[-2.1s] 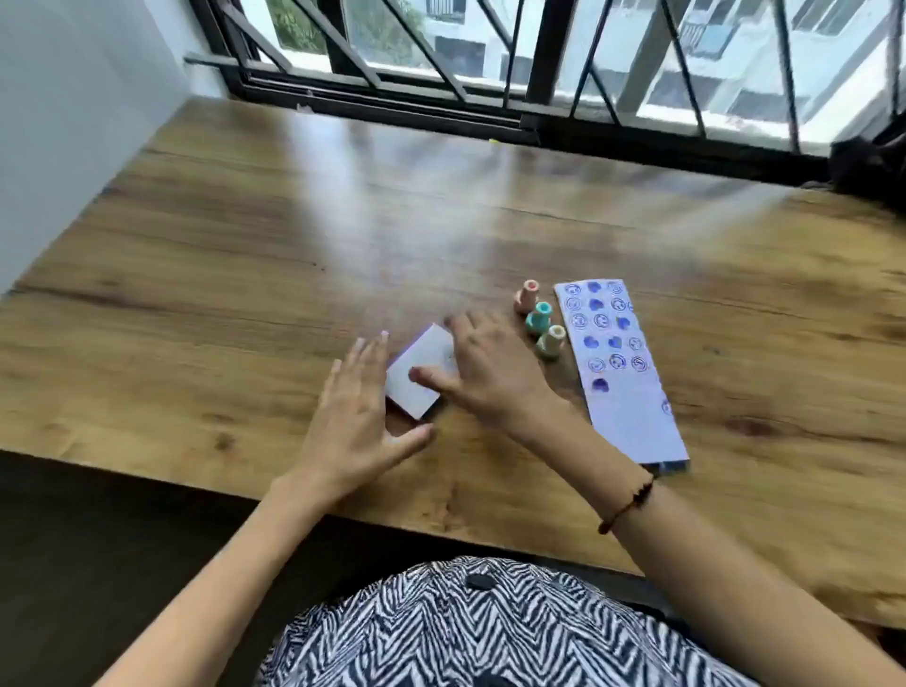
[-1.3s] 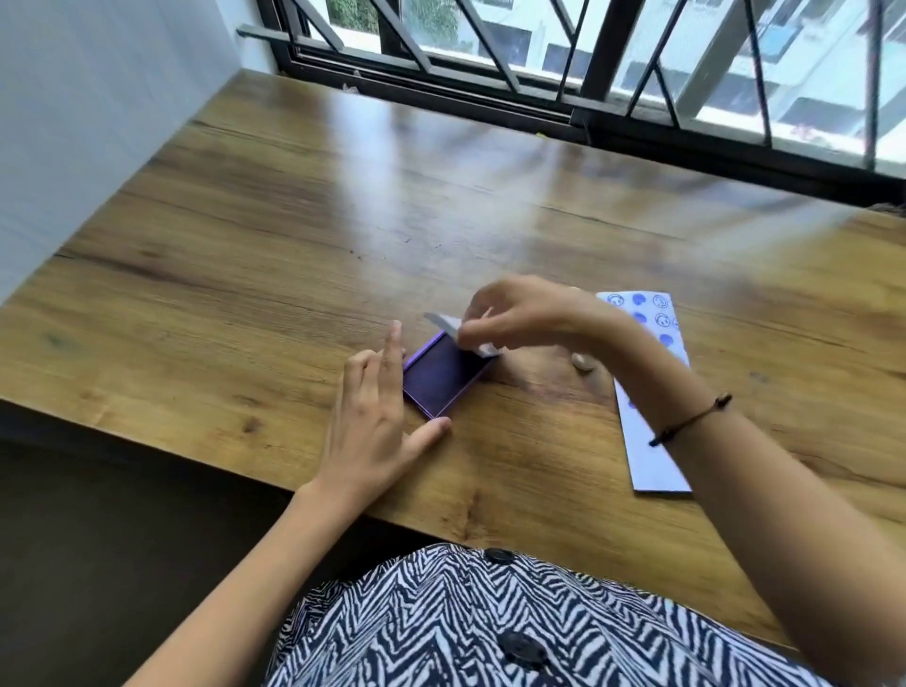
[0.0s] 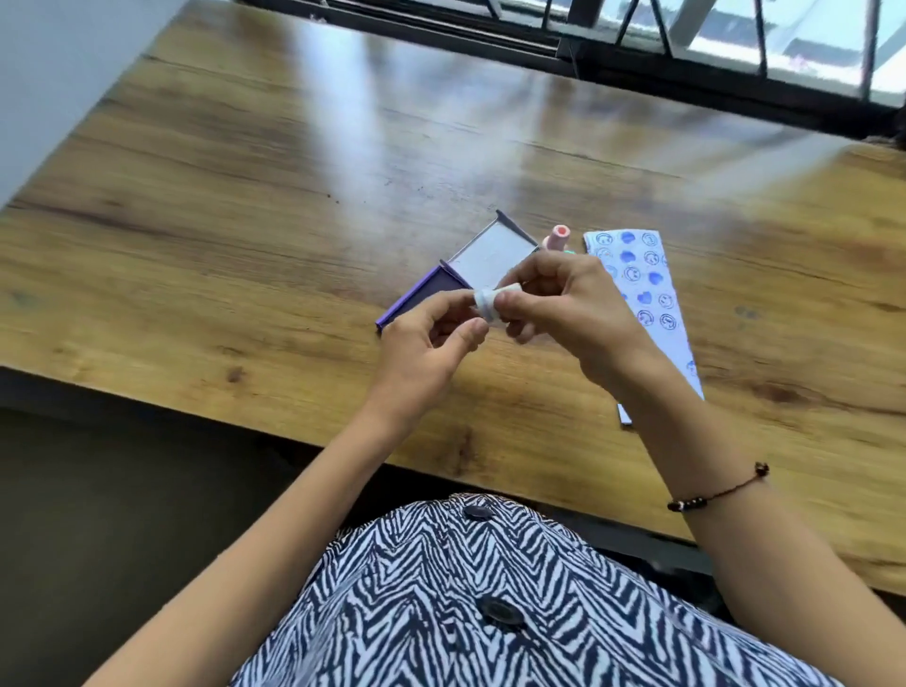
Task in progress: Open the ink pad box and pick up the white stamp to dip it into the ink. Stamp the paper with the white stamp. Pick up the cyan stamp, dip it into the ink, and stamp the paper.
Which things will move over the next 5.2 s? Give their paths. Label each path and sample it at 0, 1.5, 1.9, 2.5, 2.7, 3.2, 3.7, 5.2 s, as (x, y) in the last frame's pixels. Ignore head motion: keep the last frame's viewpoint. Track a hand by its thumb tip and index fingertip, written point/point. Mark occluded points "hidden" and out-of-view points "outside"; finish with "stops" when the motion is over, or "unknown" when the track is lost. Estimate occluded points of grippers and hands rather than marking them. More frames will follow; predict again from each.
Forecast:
white stamp: (504, 299) (425, 313) (684, 323) (643, 338) (640, 338) (743, 321) (669, 349) (727, 311)
cyan stamp: (563, 269) (563, 269) (563, 269) (563, 269) (563, 269) (563, 269) (563, 269) (534, 277)
white stamp cap: (483, 305) (388, 310) (636, 384) (622, 392) (622, 392) (625, 389) (623, 337) (711, 324)
cyan stamp cap: (558, 277) (558, 277) (558, 277) (558, 277) (558, 277) (558, 277) (558, 277) (521, 278)
left hand: (484, 321)/(485, 296) (386, 307)/(391, 301) (647, 393)/(641, 369) (633, 397)/(630, 375) (633, 396)/(630, 374) (641, 395)/(639, 370) (636, 348)/(647, 339) (522, 291)/(522, 274)
right hand: (499, 301)/(501, 297) (440, 304)/(425, 299) (674, 326)/(677, 312) (656, 333)/(650, 321) (660, 333)/(651, 324) (726, 316)/(744, 313) (657, 346)/(669, 341) (547, 268)/(545, 273)

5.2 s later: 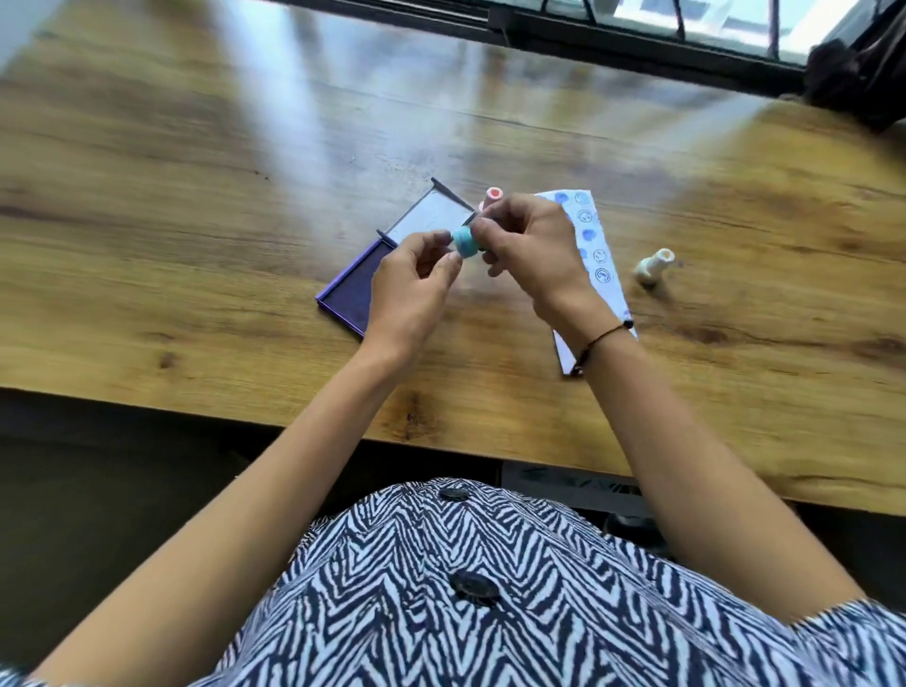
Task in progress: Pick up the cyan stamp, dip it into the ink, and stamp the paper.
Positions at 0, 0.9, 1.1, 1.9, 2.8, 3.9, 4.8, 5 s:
cyan stamp: (470, 239) (371, 268) (371, 262) (621, 286) (607, 290) (656, 287) (361, 282) (372, 279)
cyan stamp cap: (459, 242) (327, 275) (323, 276) (591, 322) (589, 336) (566, 294) (300, 307) (302, 305)
left hand: (456, 252)/(456, 235) (312, 271)/(318, 263) (310, 271)/(317, 265) (586, 325)/(596, 310) (587, 330)/(595, 322) (571, 292)/(583, 284) (283, 309)/(293, 297) (285, 307)/(294, 296)
right hand: (480, 227)/(478, 233) (376, 263)/(360, 258) (377, 263)/(360, 259) (622, 289)/(618, 275) (609, 294)/(602, 283) (652, 285)/(658, 269) (358, 290)/(343, 279) (365, 274)/(351, 264)

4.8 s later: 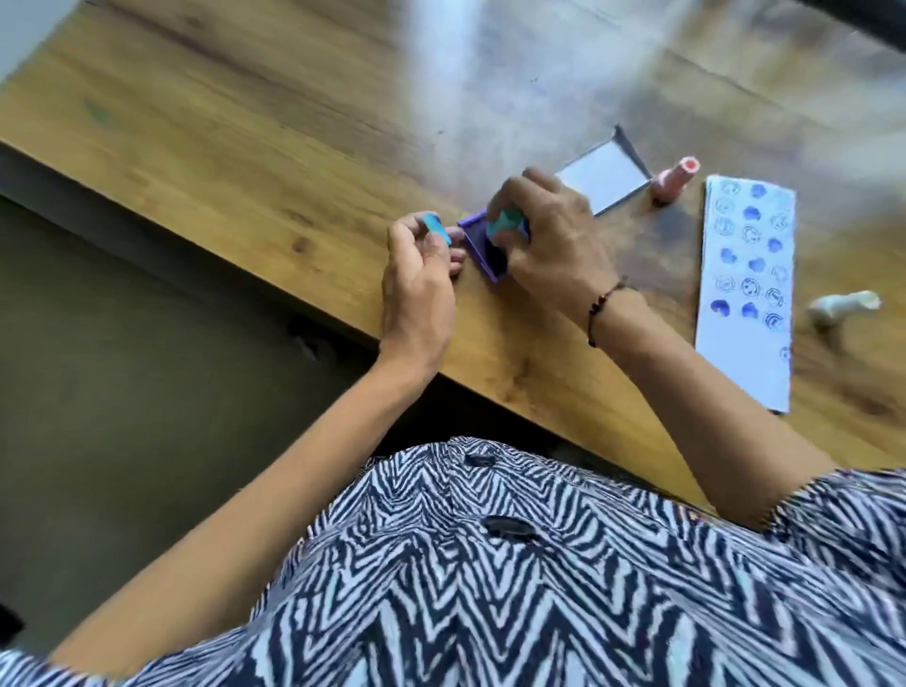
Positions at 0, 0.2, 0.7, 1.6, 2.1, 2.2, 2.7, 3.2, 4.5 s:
cyan stamp: (505, 222) (519, 222) (565, 204) (719, 329) (719, 326) (739, 329) (789, 364) (800, 373) (834, 360)
cyan stamp cap: (436, 229) (438, 227) (459, 222) (709, 285) (708, 288) (708, 290) (697, 276) (683, 284) (800, 352)
left hand: (430, 229)/(445, 219) (433, 227)/(444, 218) (459, 217)/(473, 208) (717, 289)/(719, 272) (710, 294)/(713, 277) (712, 297)/(714, 282) (704, 275)/(710, 267) (691, 281)/(700, 279) (736, 337)/(737, 325)
right hand: (507, 231)/(493, 214) (522, 216)/(510, 200) (564, 212)/(557, 191) (716, 327)/(730, 314) (712, 328)/(718, 314) (735, 330)/(734, 316) (775, 358)/(795, 346) (786, 363)/(806, 356) (829, 357)/(843, 343)

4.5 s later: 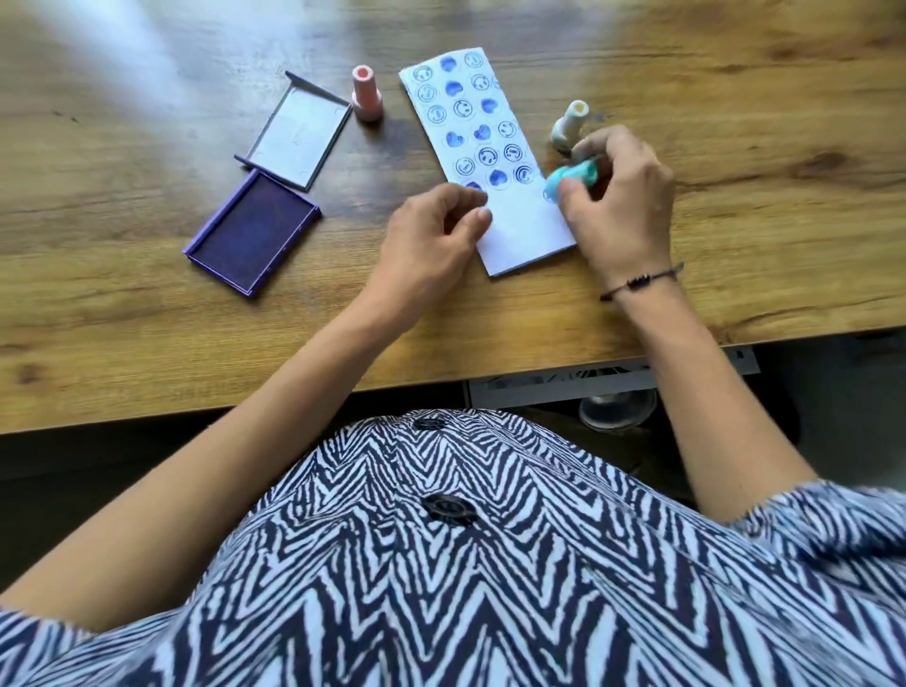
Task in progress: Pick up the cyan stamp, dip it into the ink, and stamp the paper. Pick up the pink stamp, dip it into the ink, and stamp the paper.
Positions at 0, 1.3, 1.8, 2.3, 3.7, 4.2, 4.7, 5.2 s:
cyan stamp: (573, 177) (593, 151) stops
pink stamp: (365, 92) (238, 187) (226, 213) (244, 213) (497, 208) (565, 186) (520, 206) (530, 210)
cyan stamp cap: (555, 186) (586, 165) stops
pink stamp cap: (367, 106) (243, 197) (189, 234) (189, 219) (481, 240) (476, 238) (488, 210) (504, 214)
left hand: (485, 207)/(486, 195) (215, 199)/(217, 190) (157, 241)/(165, 234) (169, 216)/(174, 210) (477, 241)/(466, 224) (472, 242)/(467, 219) (489, 217)/(493, 196) (510, 211)/(516, 210)
right hand: (568, 177)/(573, 158) (222, 196)/(219, 189) (222, 195)/(203, 206) (246, 204)/(223, 208) (508, 190)/(497, 184) (552, 180)/(552, 178) (498, 202)/(506, 196) (502, 204)/(510, 205)

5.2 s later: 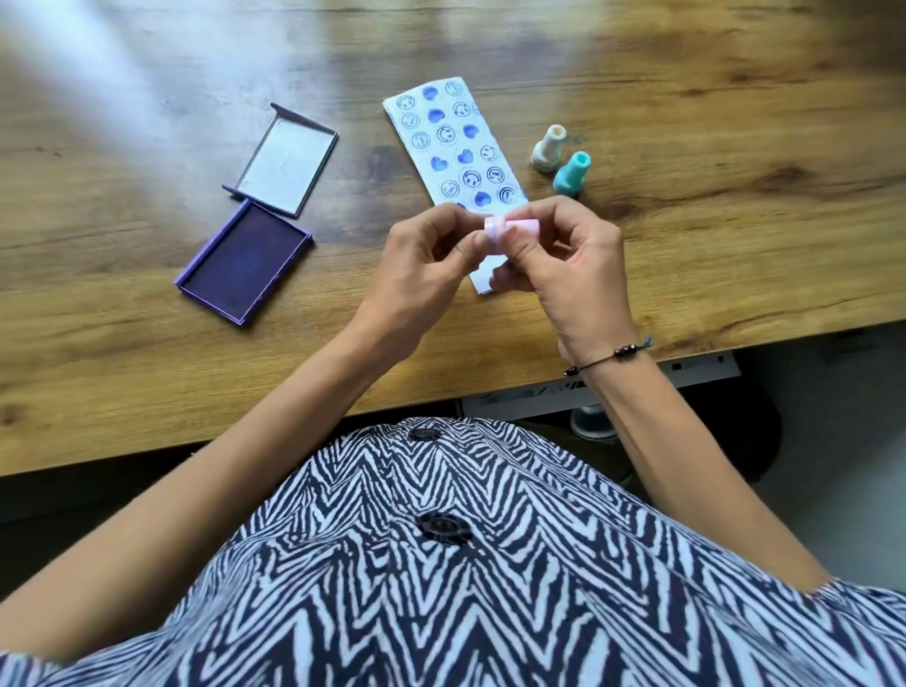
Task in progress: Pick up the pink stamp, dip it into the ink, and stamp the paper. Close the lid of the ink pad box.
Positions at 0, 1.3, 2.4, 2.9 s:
purple ink pad box with white lid: (252, 251) (285, 240) (250, 264) (246, 266)
pink stamp: (518, 231) (585, 217) stops
pink stamp cap: (491, 234) (576, 227) stops
left hand: (499, 232)/(505, 231) (319, 176)/(258, 117) (157, 307)/(124, 202) (166, 308)/(131, 204)
right hand: (491, 225)/(499, 226) (317, 93)/(332, 137) (249, 331)/(273, 264) (238, 333)/(267, 263)

